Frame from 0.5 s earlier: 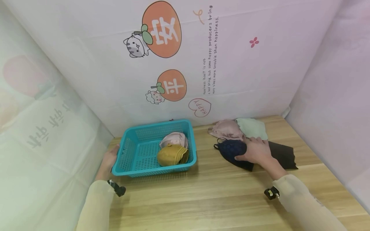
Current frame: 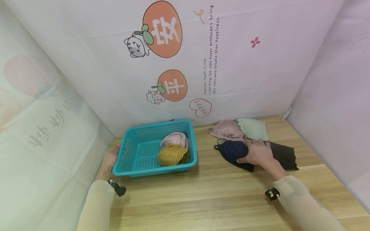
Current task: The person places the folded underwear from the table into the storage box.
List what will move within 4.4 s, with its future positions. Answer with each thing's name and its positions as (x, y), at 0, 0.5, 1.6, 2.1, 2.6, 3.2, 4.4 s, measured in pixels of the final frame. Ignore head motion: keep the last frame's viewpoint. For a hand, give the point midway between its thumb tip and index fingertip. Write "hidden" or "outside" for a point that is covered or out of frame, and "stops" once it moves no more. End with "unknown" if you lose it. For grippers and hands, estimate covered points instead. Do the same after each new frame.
navy blue bra: (234, 153) (234, 153) (228, 152) (226, 148) (223, 143) (216, 140) (200, 134)
right hand: (244, 151) (245, 153) (242, 157) (238, 151) (235, 146) (226, 142) (214, 138)

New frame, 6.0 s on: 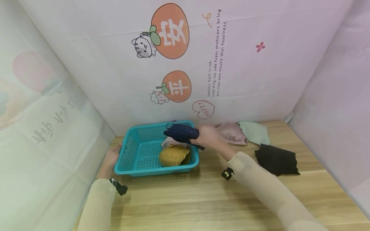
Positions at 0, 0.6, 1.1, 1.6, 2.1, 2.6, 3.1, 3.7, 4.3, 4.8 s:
navy blue bra: (183, 133) (175, 131) (170, 131) (168, 130) (164, 130) (160, 130) (157, 131) (157, 143) stops
right hand: (198, 139) (189, 136) (184, 135) (182, 134) (178, 132) (175, 132) (171, 132) (170, 129) (180, 129) (185, 130)

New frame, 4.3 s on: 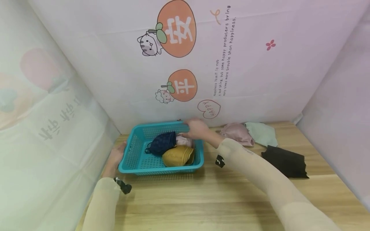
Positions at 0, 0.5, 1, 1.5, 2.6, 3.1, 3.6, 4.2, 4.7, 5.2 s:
right hand: (185, 129) (190, 130) (192, 129) (196, 129) (205, 130) (211, 132) (218, 130) (225, 131) (229, 131) (235, 129)

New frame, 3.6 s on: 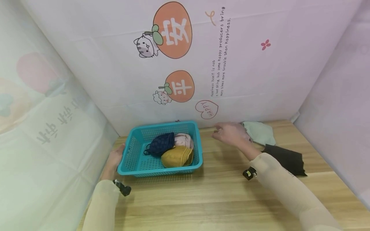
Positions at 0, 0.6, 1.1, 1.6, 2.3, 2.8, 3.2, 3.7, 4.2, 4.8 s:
right hand: (216, 130) (223, 131) (227, 131) (233, 128) (239, 128) (241, 131) (240, 131) (239, 133) (238, 136) (238, 136)

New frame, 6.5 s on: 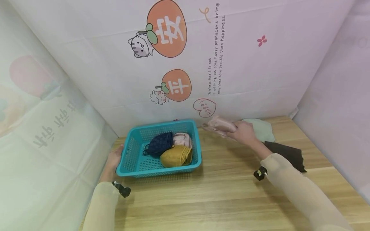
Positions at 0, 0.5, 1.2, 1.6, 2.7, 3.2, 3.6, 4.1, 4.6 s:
pink satin bra: (222, 126) (219, 125) (211, 125) (206, 126) (187, 134) (177, 138) (170, 140) (158, 147) (151, 152)
right hand: (233, 132) (231, 132) (222, 131) (217, 133) (199, 140) (190, 144) (182, 145) (171, 151) (164, 155)

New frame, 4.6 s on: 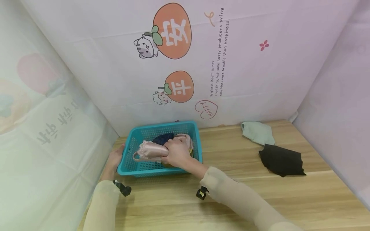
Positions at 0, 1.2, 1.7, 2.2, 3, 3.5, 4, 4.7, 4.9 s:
pink satin bra: (153, 151) (155, 158) stops
right hand: (166, 155) (168, 156) (173, 153) (180, 151) (194, 148) (204, 145) (213, 144) (228, 144) (231, 144)

